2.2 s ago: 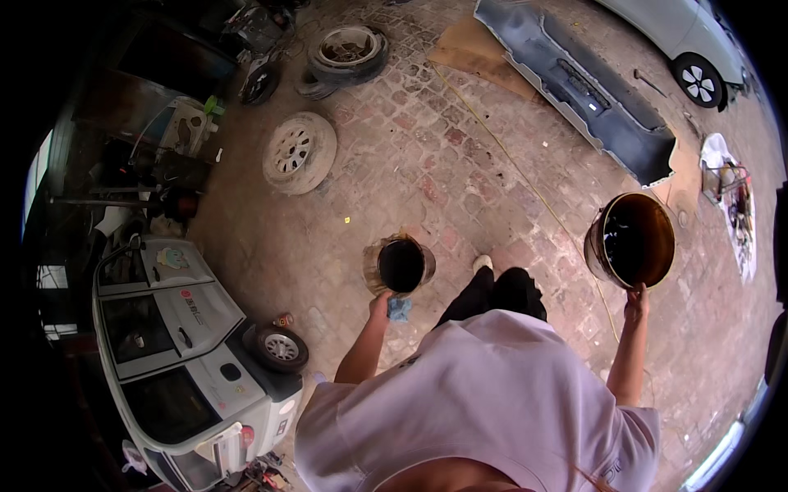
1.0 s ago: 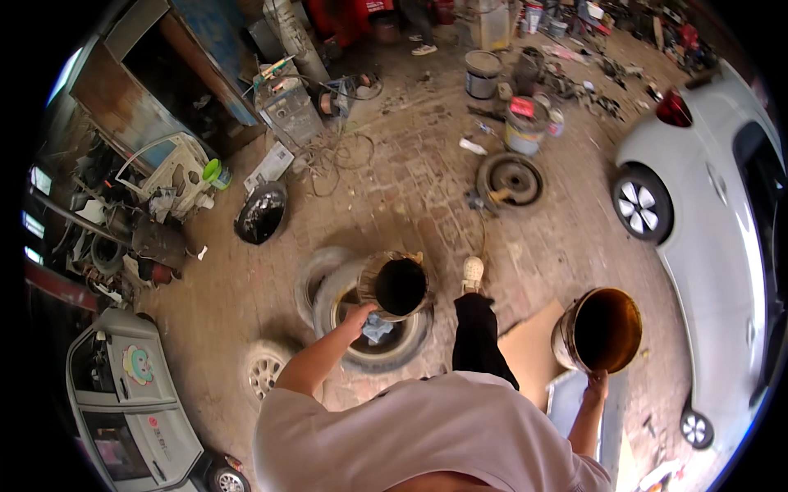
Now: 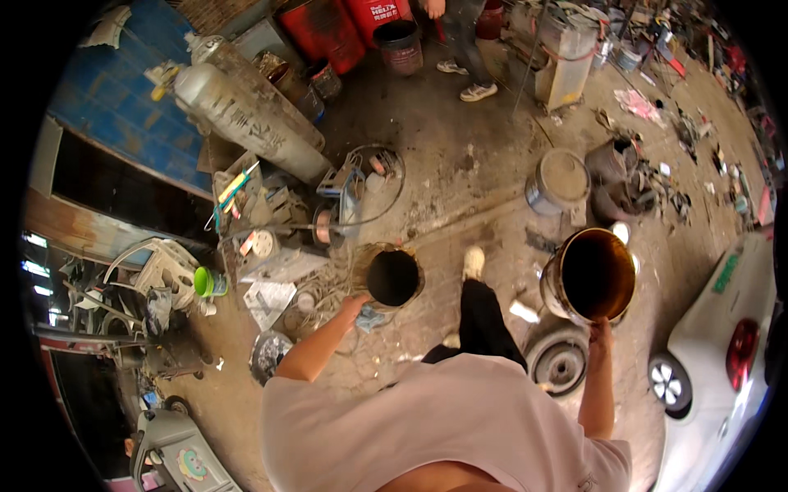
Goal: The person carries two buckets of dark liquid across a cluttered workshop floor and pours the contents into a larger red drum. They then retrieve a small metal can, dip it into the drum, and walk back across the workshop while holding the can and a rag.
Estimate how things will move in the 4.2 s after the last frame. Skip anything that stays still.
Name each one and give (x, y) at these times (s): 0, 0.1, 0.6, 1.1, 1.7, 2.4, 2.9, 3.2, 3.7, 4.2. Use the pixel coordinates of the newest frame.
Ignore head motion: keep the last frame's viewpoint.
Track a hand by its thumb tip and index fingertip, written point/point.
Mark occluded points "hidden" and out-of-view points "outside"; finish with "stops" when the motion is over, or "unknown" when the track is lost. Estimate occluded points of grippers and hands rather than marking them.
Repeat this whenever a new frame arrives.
oil-stained metal pitcher: (389, 278) (387, 239) (368, 121) (374, 101) (381, 100) (386, 100) (389, 99) (392, 92) (398, 40) outside
white bucket with amber-stained interior: (591, 277) (583, 234) (487, 78) (437, 60) (427, 67) stops
blue rag: (369, 320) (367, 282) (353, 150) (377, 119) (392, 111) (377, 133) (380, 139) (382, 132) (356, 80) (337, 36)
left hand: (367, 295)/(363, 300) (365, 259)/(361, 265) (356, 135)/(355, 143) (370, 110)/(370, 117) (384, 108)/(385, 112) (368, 131)/(366, 137) (368, 138)/(367, 148) (369, 132)/(369, 140) (351, 78)/(351, 78) (342, 29)/(343, 31)
right hand: (599, 316)/(597, 318) (593, 279)/(590, 282) (520, 105)/(520, 113) (464, 74)/(464, 77) (442, 81)/(443, 83) (390, 102)/(391, 111) (394, 102)/(394, 106) (401, 93)/(402, 97) (408, 37)/(409, 40) outside

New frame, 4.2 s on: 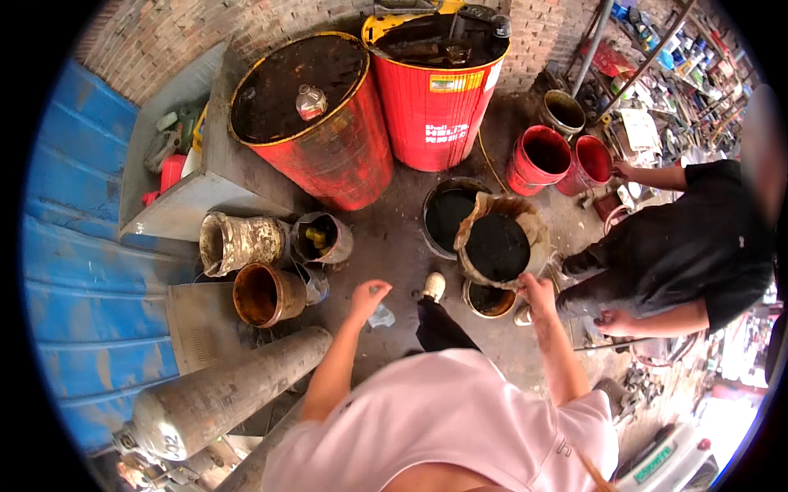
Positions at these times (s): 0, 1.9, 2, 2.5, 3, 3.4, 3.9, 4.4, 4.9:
oil-stained metal pitcher: (500, 244) (493, 72) (496, 74) (496, 71) (495, 71) (498, 70) (500, 68) (500, 67) (511, 76)
blue rag: (380, 316) (436, 104) (440, 102) (452, 100) (457, 96) (457, 92) (461, 89) stops
left hand: (389, 289)/(389, 290) (455, 83)/(459, 81) (459, 81)/(463, 80) (468, 76)/(470, 80) (471, 72)/(473, 76) (470, 66)/(472, 74) (471, 61)/(475, 72) (473, 60)/(476, 72) unknown
right hand: (524, 277)/(519, 282) (534, 86)/(532, 95) (539, 91)/(538, 101) (534, 67)/(535, 79) (535, 57)/(538, 69) (536, 55)/(541, 65) (537, 49)/(541, 58) (535, 44)/(540, 53) (538, 40)/(541, 51)

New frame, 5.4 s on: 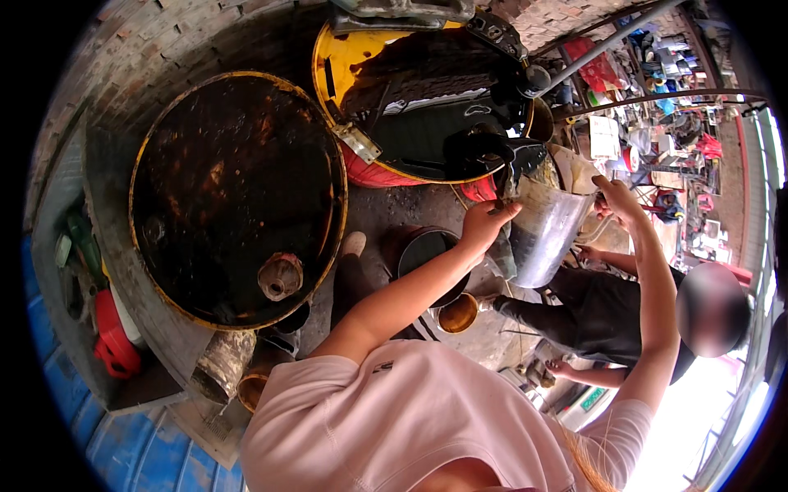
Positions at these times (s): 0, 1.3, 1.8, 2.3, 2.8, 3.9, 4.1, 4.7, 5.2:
oil-stained metal pitcher: (549, 218) (553, 221) (553, 219) (552, 216) (550, 215) (558, 208) (559, 205) (562, 201) (566, 195)
blue rag: (502, 256) (509, 261) (510, 261) (511, 258) (511, 254) (518, 254) (520, 253) (525, 252) (526, 246)
left hand: (519, 207)/(514, 208) (522, 207)/(521, 213) (522, 207)/(520, 215) (518, 205)/(520, 215) (517, 203)/(522, 212) (520, 199)/(527, 212) (521, 196)/(530, 209) (522, 194)/(531, 211) (520, 187)/(527, 207)
right hand: (595, 177)/(596, 199) (600, 171)/(606, 193) (597, 164)/(606, 184) (591, 155)/(598, 178) (587, 149)/(597, 172) (585, 132)/(598, 155) (583, 126)/(595, 148) (580, 118)/(592, 137) (569, 105)/(581, 118)

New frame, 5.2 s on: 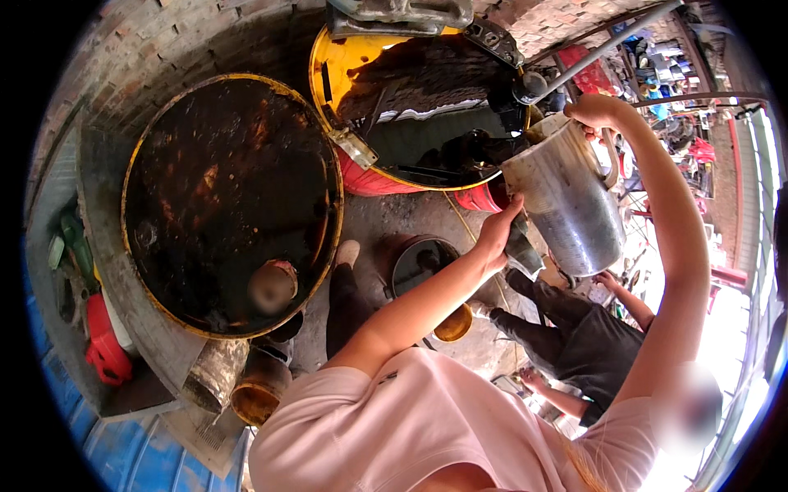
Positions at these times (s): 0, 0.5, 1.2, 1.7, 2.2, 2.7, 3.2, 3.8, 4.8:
oil-stained metal pitcher: (564, 200) (557, 182) (535, 206) (495, 221) (352, 290) (326, 290) stops
white bucket with amber-stained interior: (452, 322) (452, 322) (452, 322) (452, 322) (452, 322) (452, 322) (454, 328) (457, 342) (463, 336)
blue rag: (524, 252) (519, 243) (499, 249) (454, 282) (359, 344) (320, 317) (314, 318) (365, 243) (380, 264)
large black bucket: (422, 269) (422, 269) (422, 269) (422, 269) (422, 269) (422, 269) (422, 269) (420, 270) (436, 287)
left hand: (519, 192)/(526, 213) (506, 184)/(515, 205) (497, 197)/(500, 206) (451, 249)/(453, 252) (351, 323)/(350, 321) (313, 303)/(318, 304) (318, 296)/(315, 296) (390, 224)/(388, 226) (417, 234)/(403, 235)
right hand: (566, 110)/(579, 123) (536, 89)/(552, 102) (565, 138)/(574, 158) (518, 261)/(505, 266) (383, 334)/(384, 327) (434, 340)/(431, 344) (432, 343)/(430, 342) (430, 352)/(428, 349) (438, 347)/(436, 346)

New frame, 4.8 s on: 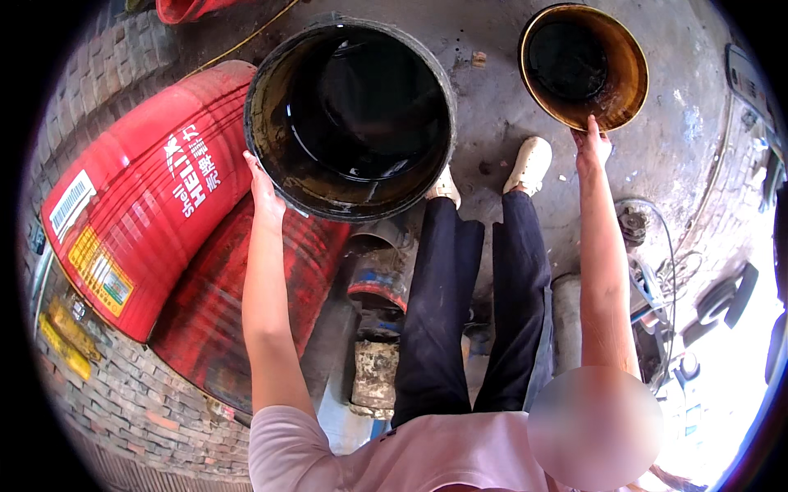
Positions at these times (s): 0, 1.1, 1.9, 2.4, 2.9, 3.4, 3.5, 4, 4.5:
white bucket with amber-stained interior: (582, 68) (575, 70) (579, 83) (576, 87) (595, 92) (581, 90) (575, 89) (547, 88) (544, 87)
blue rag: (298, 212) (309, 212) (313, 213) (315, 212) (331, 210) (330, 203) (326, 206) (319, 226) (321, 219)
large black bucket: (351, 119) (398, 110) (425, 109) (432, 106) (463, 103) (469, 89) (467, 86) (500, 97) (525, 94)
left hand: (244, 154)/(274, 146) (251, 147)/(280, 136) (254, 145)/(283, 134) (256, 144)/(282, 135) (260, 145)/(300, 125) (266, 143)/(289, 124) (261, 146)/(282, 127) (247, 161)/(264, 141) (241, 149)/(261, 123)
right hand: (590, 117)/(590, 116) (591, 88)/(616, 98) (583, 100)/(606, 91) (582, 106)/(603, 97) (595, 111)/(617, 103) (576, 114)/(598, 107) (571, 116)/(593, 110) (552, 118)/(571, 107) (553, 113)/(570, 102)

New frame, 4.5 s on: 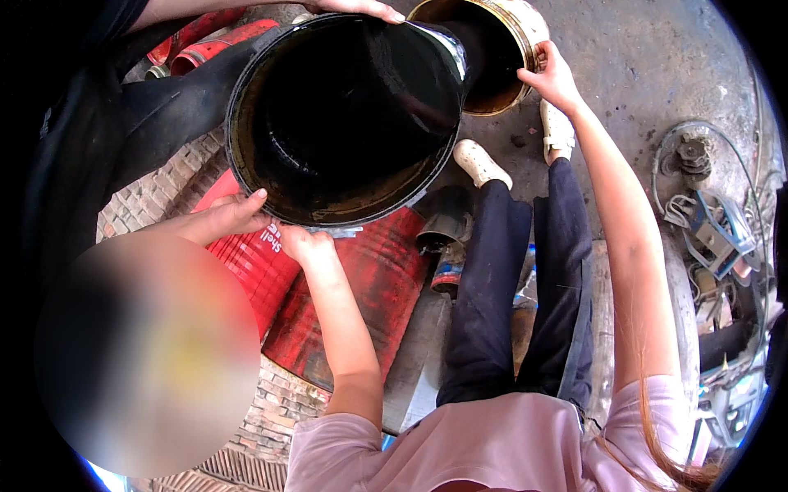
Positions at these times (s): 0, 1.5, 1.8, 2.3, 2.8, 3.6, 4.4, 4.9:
white bucket with amber-stained interior: (485, 53) (492, 44) (492, 44) (496, 44) (485, 47) (500, 44) (508, 49) (508, 49)
blue rag: (343, 231) hidden (339, 227) (337, 229) (340, 240) (328, 214) (378, 248) (435, 312)
large black bucket: (346, 122) hidden (341, 117) (340, 116) (335, 125) (342, 106) (354, 86) (354, 86)
right hand: (522, 69)/(537, 50) (527, 66)/(541, 51) (522, 70)/(540, 50) (525, 69)/(542, 51) (522, 68)/(540, 48) (547, 67)/(559, 52) (616, 118)/(631, 119) (709, 196)/(705, 195)

